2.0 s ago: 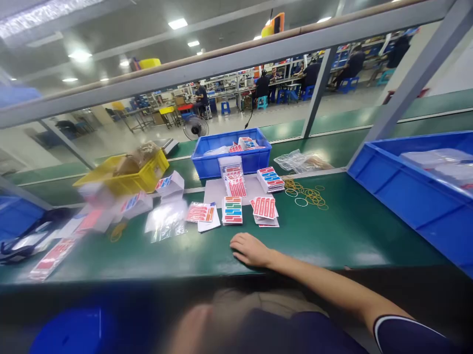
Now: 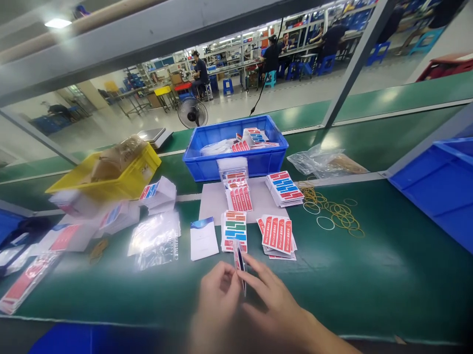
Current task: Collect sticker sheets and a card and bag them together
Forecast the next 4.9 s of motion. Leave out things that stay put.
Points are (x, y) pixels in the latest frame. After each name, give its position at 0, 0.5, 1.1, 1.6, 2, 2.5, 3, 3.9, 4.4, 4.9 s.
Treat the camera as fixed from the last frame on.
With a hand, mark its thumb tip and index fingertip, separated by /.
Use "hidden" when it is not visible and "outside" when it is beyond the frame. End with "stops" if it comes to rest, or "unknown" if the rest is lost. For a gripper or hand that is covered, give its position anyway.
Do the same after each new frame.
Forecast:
clear bag filled with red stickers: (239, 265) (264, 268) (258, 260) (255, 269) (252, 273) (244, 193) (240, 183) (233, 183) stops
white card with blue top: (203, 239) (203, 239) (203, 239) (203, 239) (203, 239) (203, 239) (203, 239) (203, 239) (203, 238) (180, 226)
left hand: (239, 275)/(240, 284) (246, 253)/(245, 245) (246, 254)/(245, 261) (249, 259)/(250, 265) (249, 257)/(249, 266) (210, 231)/(215, 229) (216, 228)/(221, 230) (201, 229)/(190, 229) (194, 228)/(190, 232) (175, 223)/(175, 219)
right hand: (249, 300)/(238, 273) (270, 255)/(263, 246) (261, 249)/(258, 253) (256, 259)/(255, 265) (253, 262)/(251, 269) (247, 195)/(246, 196) (243, 185)/(246, 176) (235, 198)/(234, 177) (231, 269)/(224, 237) (225, 266)/(221, 237)

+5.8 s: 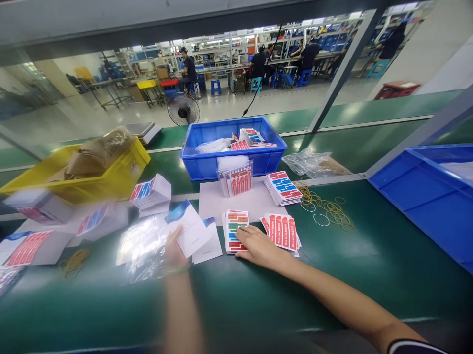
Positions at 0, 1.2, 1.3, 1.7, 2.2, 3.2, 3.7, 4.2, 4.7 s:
white card with blue top: (188, 228) (204, 229) (216, 235) (263, 262) hidden hidden hidden hidden hidden
multicolored sticker sheet: (236, 231) (246, 241) (251, 255) (245, 251) (253, 261) (242, 252) (234, 244) (237, 247) (246, 250)
red sticker sheet: (282, 231) (282, 231) (282, 231) (282, 231) (282, 231) (282, 231) (282, 231) (290, 226) (293, 228)
left hand: (182, 224)/(184, 221) (197, 222)/(198, 222) (208, 223)/(211, 223) (230, 230)/(242, 232) (250, 246)/(255, 245) (238, 237)/(241, 235) (230, 232)/(227, 229) (235, 233)/(232, 230) (239, 234)/(240, 234)
right hand: (236, 254)/(235, 237) (250, 217)/(257, 229) (252, 224)/(263, 237) (243, 225)/(252, 234) (244, 231)/(249, 239) (255, 226)/(250, 219) (285, 253)/(280, 223) (287, 243)/(280, 236) (299, 227)/(290, 226)

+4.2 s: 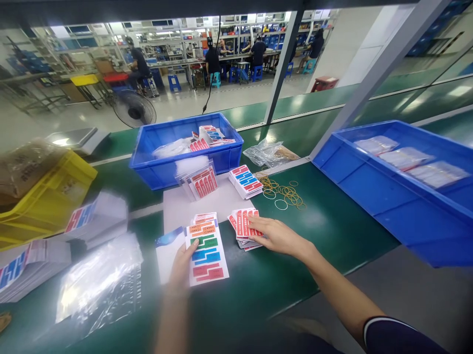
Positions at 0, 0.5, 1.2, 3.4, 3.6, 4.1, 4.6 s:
white card with blue top: hidden hidden hidden (225, 273) (224, 277) (234, 280) (247, 274)
multicolored sticker sheet: (205, 254) (215, 254) (214, 285) hidden hidden hidden hidden
red sticker sheet: (248, 223) (248, 226) (213, 260) (241, 285) (241, 288) (254, 291) (256, 297)
clear plastic bag: hidden hidden hidden (212, 265) (222, 265) (217, 274) (215, 284)
left hand: (201, 241)/(200, 236) (205, 240)/(209, 239) (218, 253)/(221, 247) (238, 287)/(238, 293) (234, 290)/(239, 289) (226, 296)/(228, 308) (219, 299)/(220, 318)
right hand: (251, 237)/(245, 231) (258, 220)/(252, 220) (230, 268)/(224, 247) unknown

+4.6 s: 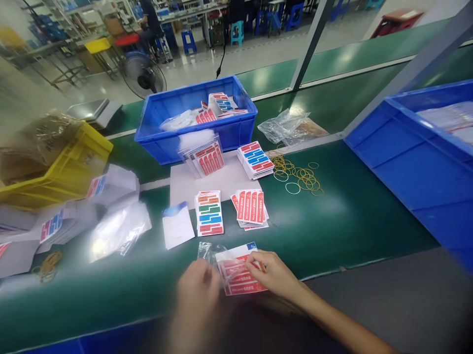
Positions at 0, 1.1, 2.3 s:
white card with blue top: (242, 252) (269, 258) (251, 254)
red sticker sheet: (245, 274) (275, 284) (260, 279)
clear plastic bag: (211, 256) (220, 268) (212, 267)
left hand: (212, 269)/(211, 284) (249, 271)/(252, 280) (244, 266)/(246, 274)
right hand: (249, 263)/(249, 273) (282, 272)/(271, 268) (265, 267)/(255, 264)

